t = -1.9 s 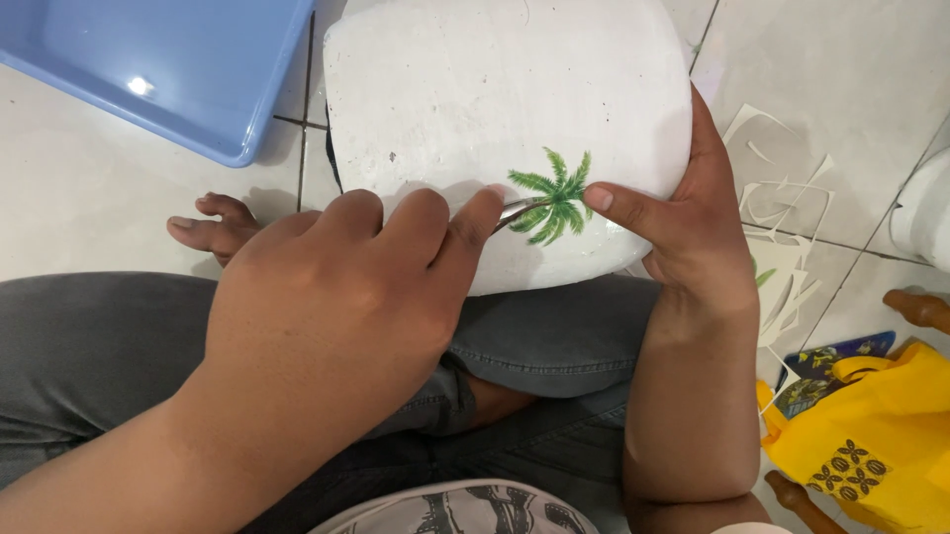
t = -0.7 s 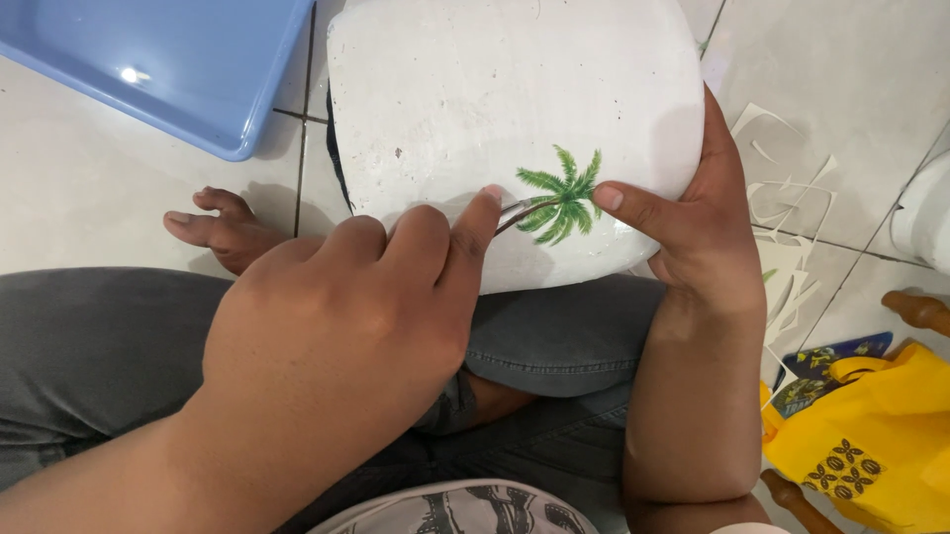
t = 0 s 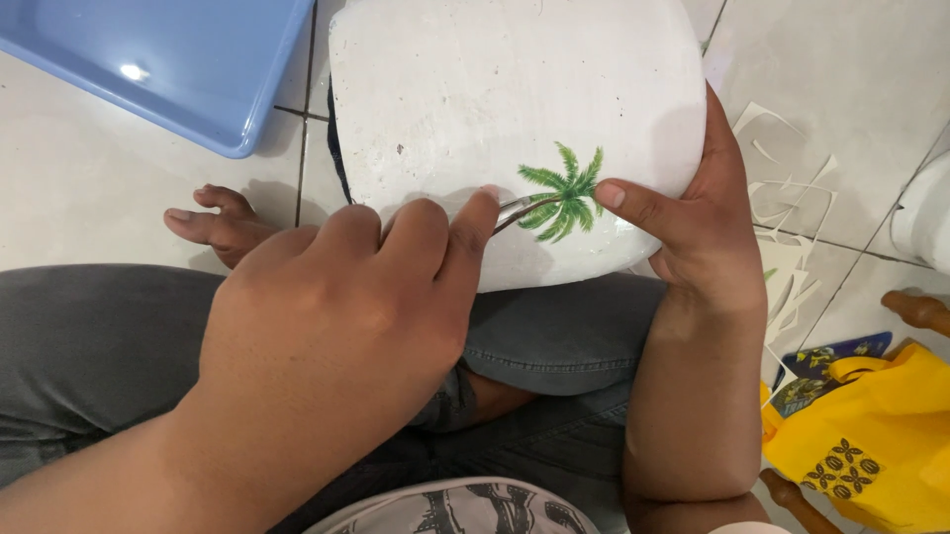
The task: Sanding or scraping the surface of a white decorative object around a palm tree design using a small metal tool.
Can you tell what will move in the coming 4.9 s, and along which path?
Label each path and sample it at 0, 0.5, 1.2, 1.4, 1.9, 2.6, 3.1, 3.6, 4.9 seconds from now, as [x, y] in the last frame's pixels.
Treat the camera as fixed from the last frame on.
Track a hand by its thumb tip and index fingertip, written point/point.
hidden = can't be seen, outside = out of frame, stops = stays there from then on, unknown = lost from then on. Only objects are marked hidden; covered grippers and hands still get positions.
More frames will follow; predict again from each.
white vase with palm tree design: [517, 126] [516, 125] [518, 127] [519, 127] [516, 126] [514, 127] [512, 129] [504, 154] [534, 141]
small metal craft knife: [512, 209] [505, 207] [502, 212] [503, 212] [488, 214] [472, 211] [431, 95] [447, 97] [502, 11]
left hand: [416, 236]/[462, 184] [407, 246]/[458, 183] [408, 249]/[463, 184] [409, 248]/[465, 184] [383, 261]/[448, 191] [371, 250]/[427, 190] [434, 138]/[380, 133] [440, 128]/[390, 136] [519, 76]/[417, 66]
right hand: [607, 197]/[650, 70] [607, 196]/[652, 69] [606, 196]/[648, 72] [605, 196]/[648, 73] [605, 196]/[646, 72] [604, 198]/[649, 67] [598, 197]/[648, 65] [544, 160]/[755, 34] unknown

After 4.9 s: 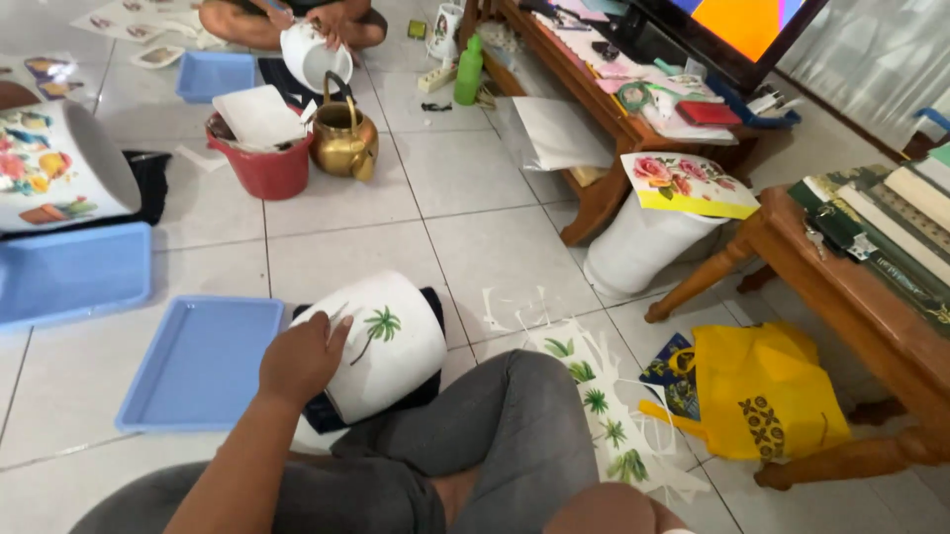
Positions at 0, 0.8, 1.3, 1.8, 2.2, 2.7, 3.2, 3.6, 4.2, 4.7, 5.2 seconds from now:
white vase with palm tree design: [374, 341] [365, 336] [367, 335] [369, 326] [370, 324] [367, 318] stops
left hand: [345, 321]/[324, 345] [336, 316]/[315, 338] [343, 320]/[319, 341] [346, 320]/[327, 337] [346, 323]/[325, 335] [349, 328]/[321, 330] [349, 331]/[323, 328] [347, 330]/[326, 328] [343, 326]/[340, 325] stops

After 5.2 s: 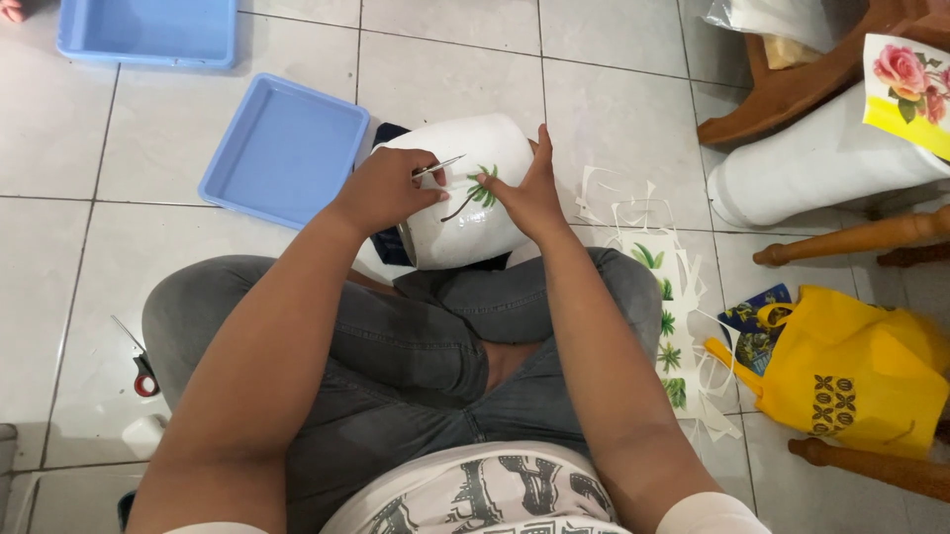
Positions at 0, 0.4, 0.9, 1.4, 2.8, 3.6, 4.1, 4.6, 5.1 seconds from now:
small metal craft knife: [436, 166] [438, 170] [438, 168] [436, 170] [405, 154] [406, 173] stops
left hand: [437, 196]/[440, 189] [436, 195]/[439, 192] [434, 197]/[441, 189] [434, 195]/[438, 191] [396, 163]/[394, 166] [400, 179]/[390, 202] [394, 179]/[385, 204] [397, 183]/[390, 204] [395, 187]/[389, 204]
right hand: [482, 176]/[544, 129] [481, 179]/[545, 129] [481, 180]/[545, 130] [479, 181]/[543, 131] [512, 161]/[547, 142] [532, 167]/[514, 190] [515, 186]/[510, 203] [508, 186]/[508, 199] [524, 172]/[511, 187]

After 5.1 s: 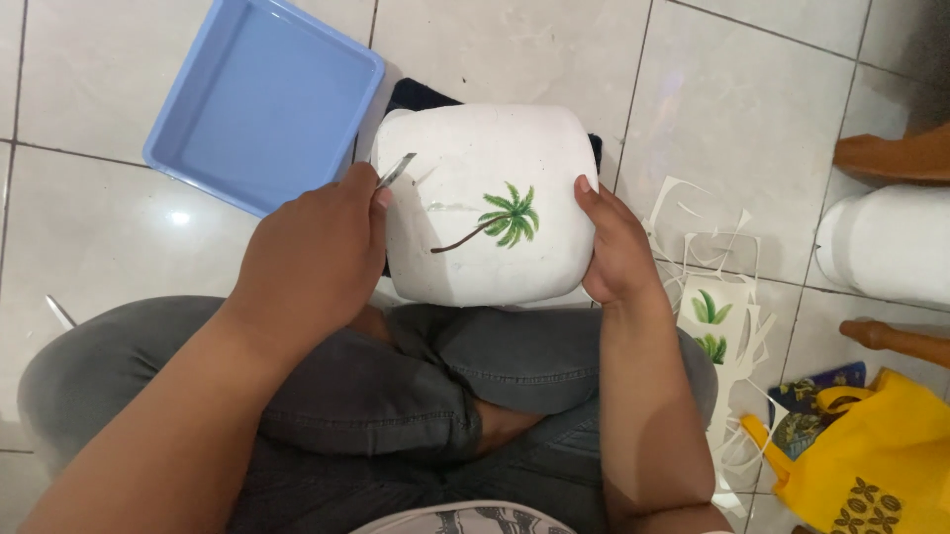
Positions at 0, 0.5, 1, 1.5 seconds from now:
white vase with palm tree design: [484, 205] [481, 204] [461, 203] [461, 212]
small metal craft knife: [395, 171] [386, 165] [374, 163] [359, 170]
left hand: [375, 198]/[366, 210] [365, 186]/[355, 211] [367, 193]/[346, 213] [377, 196]/[348, 221]
right hand: [586, 178]/[562, 176] [584, 243]/[547, 224] [465, 291]/[423, 286] [611, 183]/[584, 185]

